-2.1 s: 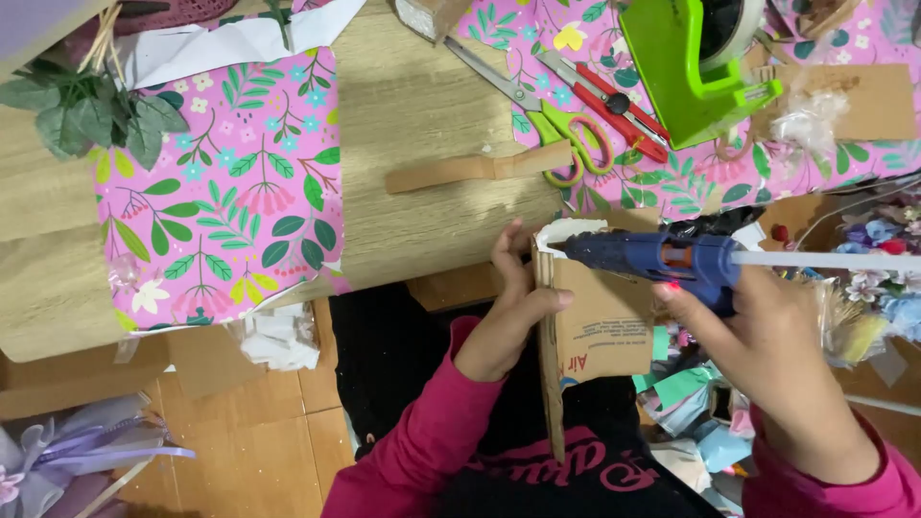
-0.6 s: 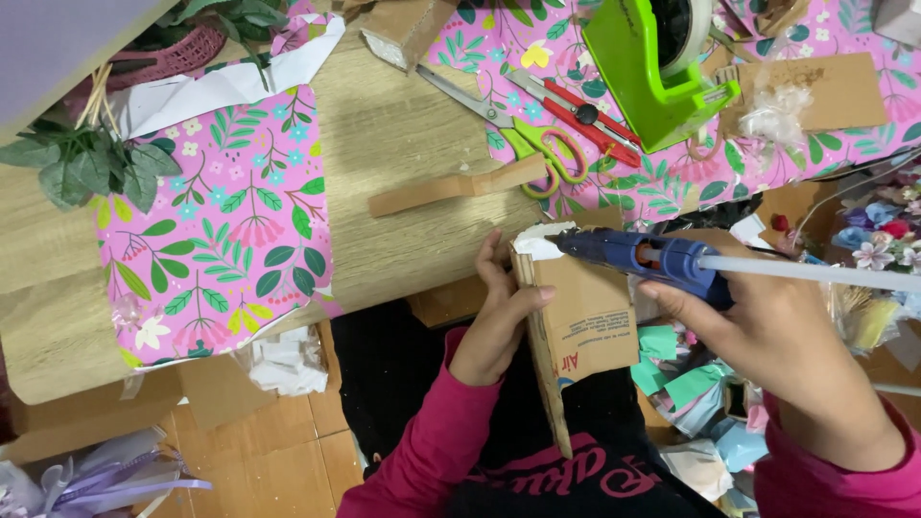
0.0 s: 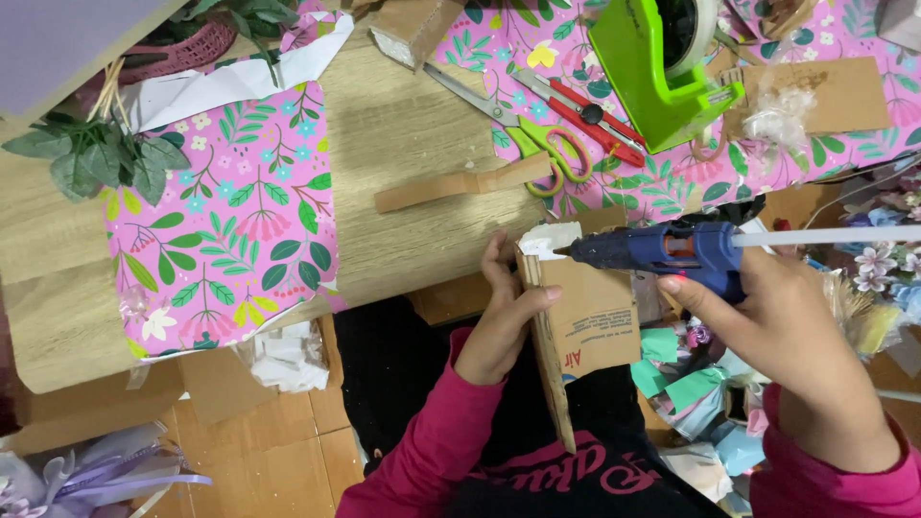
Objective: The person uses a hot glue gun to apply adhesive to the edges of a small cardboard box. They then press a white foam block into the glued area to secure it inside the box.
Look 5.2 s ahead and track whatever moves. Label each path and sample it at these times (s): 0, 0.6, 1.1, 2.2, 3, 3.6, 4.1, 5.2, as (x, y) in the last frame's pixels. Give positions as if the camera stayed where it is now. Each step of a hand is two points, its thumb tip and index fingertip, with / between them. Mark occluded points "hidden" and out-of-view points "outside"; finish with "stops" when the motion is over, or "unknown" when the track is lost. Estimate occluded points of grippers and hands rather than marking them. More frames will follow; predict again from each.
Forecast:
blue hot glue gun: (673, 249) (625, 224) (575, 187) (652, 246) (636, 244) (634, 247) (644, 259) (603, 246)
folded cardboard box with white foam block: (581, 311) (556, 327) (555, 332) (555, 332) (555, 332) (552, 329) (513, 332) (505, 322)
left hand: (551, 287)/(506, 231) (510, 325)/(486, 278) (465, 220)/(468, 195) (801, 180)/(759, 144) (458, 352)/(444, 302) (519, 374)/(503, 333) (492, 374)/(467, 315) (492, 359)/(466, 310)
right hand: (676, 288)/(713, 289) (632, 239)/(610, 246) (580, 204)/(584, 212) (664, 267)/(671, 258) (661, 266)/(653, 264) (656, 267)/(646, 269) (654, 278)/(656, 262) (609, 260)/(641, 248)

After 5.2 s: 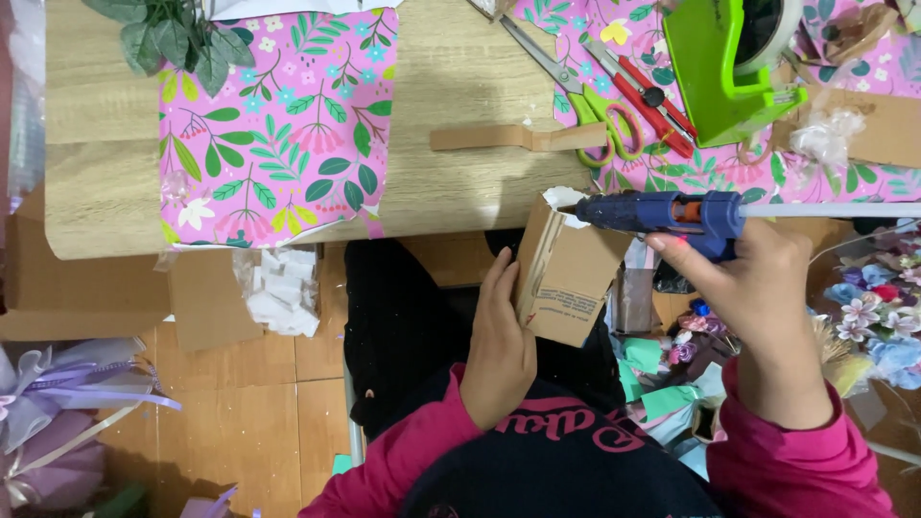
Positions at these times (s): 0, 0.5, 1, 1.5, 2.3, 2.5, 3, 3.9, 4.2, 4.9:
blue hot glue gun: (673, 216) (670, 215) (848, 195) outside (887, 120) (878, 120) (892, 123) stops
folded cardboard box with white foam block: (567, 270) (573, 268) (582, 259) (590, 225) (578, 224) (587, 227) (567, 236) (538, 260) (539, 268) (542, 285)
left hand: (530, 314)/(513, 264) (536, 311)/(515, 260) (517, 310)/(508, 249) (508, 298)/(502, 230) (507, 276)/(521, 219) (502, 270)/(523, 215) (499, 271)/(509, 231) (530, 302)/(516, 230) (543, 308)/(530, 238) (538, 309)/(539, 265)
right hand: (660, 240)/(692, 234) (659, 240)/(716, 248) (772, 231)/(797, 223) (908, 138)/(914, 152) unknown

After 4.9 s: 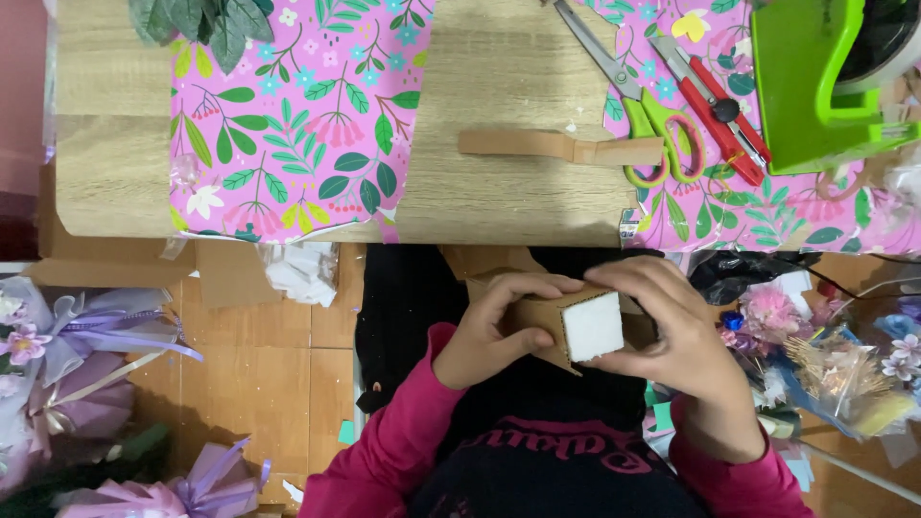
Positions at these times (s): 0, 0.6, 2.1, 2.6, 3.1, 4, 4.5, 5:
folded cardboard box with white foam block: (561, 325) (557, 325) (536, 299) (598, 309) (640, 307) (658, 308) (616, 295) (600, 317)
left hand: (554, 344)/(561, 292) (559, 343)/(569, 284) (439, 326)/(455, 358) (502, 298)/(508, 314) (365, 280)/(376, 302) (654, 327)/(669, 251) (607, 310)/(574, 226) (578, 298)/(548, 230)
right hand: (579, 353)/(601, 269) (572, 349)/(591, 284) (576, 320)/(594, 263) (651, 319)/(675, 262) (751, 341)/(747, 261) (723, 332)/(736, 306) (777, 301)/(791, 307) (891, 346)/(812, 369)

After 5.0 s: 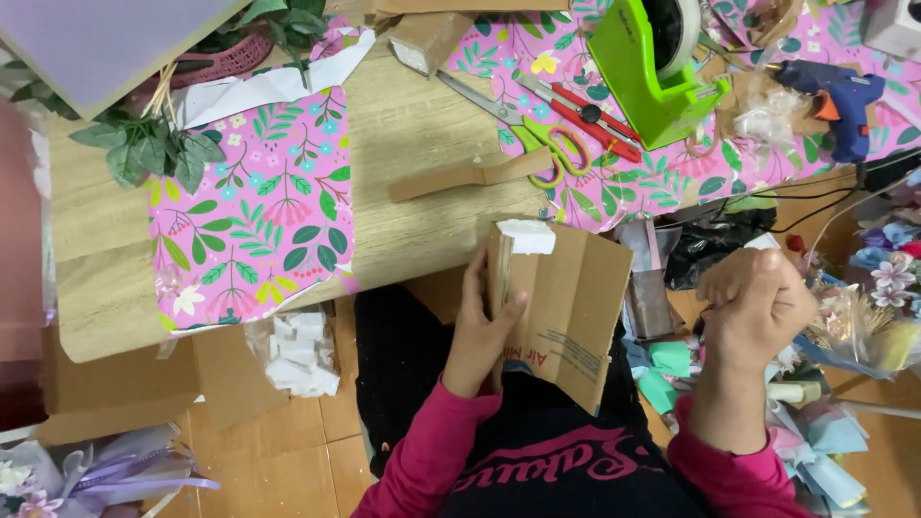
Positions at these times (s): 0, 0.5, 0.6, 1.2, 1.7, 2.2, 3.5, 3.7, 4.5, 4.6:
blue hot glue gun: (838, 92) (838, 92) (838, 92) (852, 78) outside (742, 101) (709, 113) (716, 125) (713, 303) (702, 307)
folded cardboard box with white foam block: (550, 308) (568, 339) (559, 337) (567, 332) (581, 340) (591, 347) stops
left hand: (521, 294)/(488, 249) (551, 324)/(523, 282) (551, 332)/(516, 279) (545, 325)/(520, 271) (551, 340)/(539, 285) (662, 198)/(664, 165) (692, 214)/(691, 177) (686, 227)/(679, 186) (522, 301)/(530, 302) (586, 336)/(533, 260)
right hand: (770, 254)/(731, 296) (790, 222)/(818, 178) (841, 196)/(857, 185) (817, 119)/(855, 113) (902, 108)/outside (707, 169)/(745, 152) (740, 198)/(725, 138) (687, 180)/(679, 195) (698, 344)/(695, 337) (691, 346)/(690, 340)

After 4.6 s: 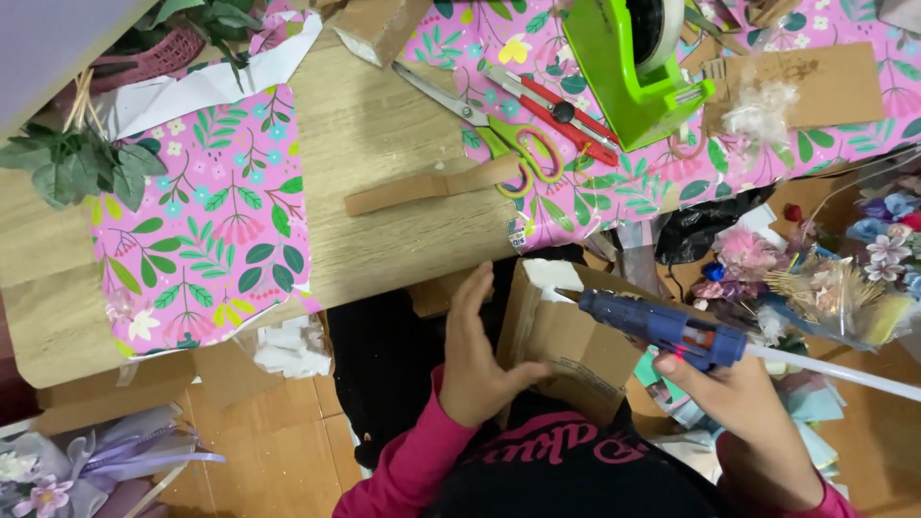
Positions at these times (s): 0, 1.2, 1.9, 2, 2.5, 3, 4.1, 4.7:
blue hot glue gun: (671, 329) (649, 308) (669, 315) (672, 316) (682, 322) (680, 324) (673, 323) (634, 289)
folded cardboard box with white foam block: (564, 345) (577, 344) (574, 346) (575, 346) (573, 346) (570, 346) (549, 323) (566, 328)
left hand: (545, 366)/(492, 283) (525, 324)/(508, 270) (529, 323)/(510, 270) (529, 323)/(510, 270) (531, 323)/(509, 270) (529, 303)/(507, 254) (500, 313)/(480, 265) (509, 305)/(502, 267)
right hand: (662, 360)/(662, 351) (640, 339)/(654, 328) (657, 338)/(670, 336) (659, 340)/(672, 331) (665, 345)/(679, 330) (668, 348)/(678, 325) (642, 329)/(629, 348) (622, 311)/(647, 300)

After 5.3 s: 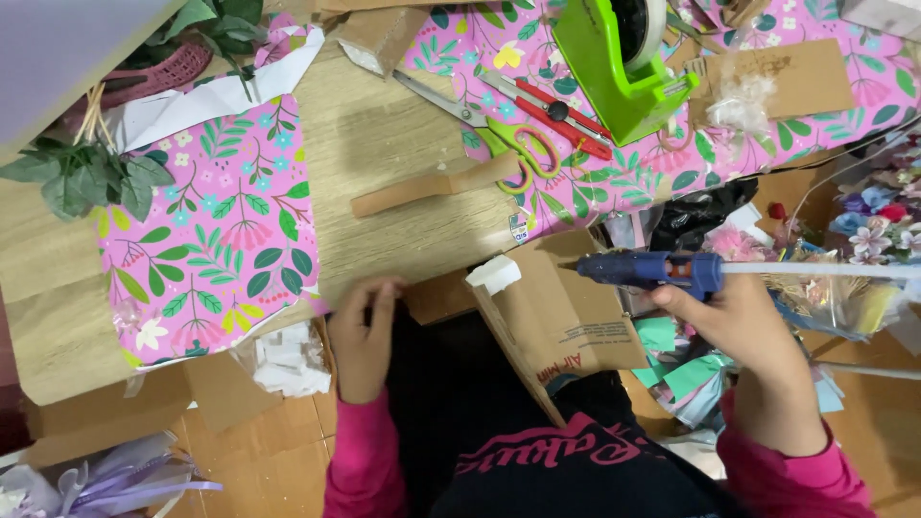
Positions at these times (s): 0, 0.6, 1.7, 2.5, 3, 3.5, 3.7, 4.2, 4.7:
blue hot glue gun: (659, 270) (631, 244) (613, 286) (589, 294) (597, 295) (610, 289) (619, 285) (630, 284) (646, 279)
left hand: (395, 285)/(408, 282) (764, 164)/(790, 101) (434, 301)/(456, 312) (531, 335)/(479, 285) (533, 337)/(481, 285) (534, 340)/(480, 287) (537, 341)/(481, 285) (537, 339)/(480, 283) (547, 341)/(481, 279)
right hand: (658, 292)/(658, 297) (647, 275)/(739, 244) (603, 317)/(624, 285) (574, 311)/(596, 297) (584, 309)/(611, 293) (596, 306)/(628, 289) (605, 305)/(639, 291) (615, 301)/(652, 288) (632, 300)/(664, 291)

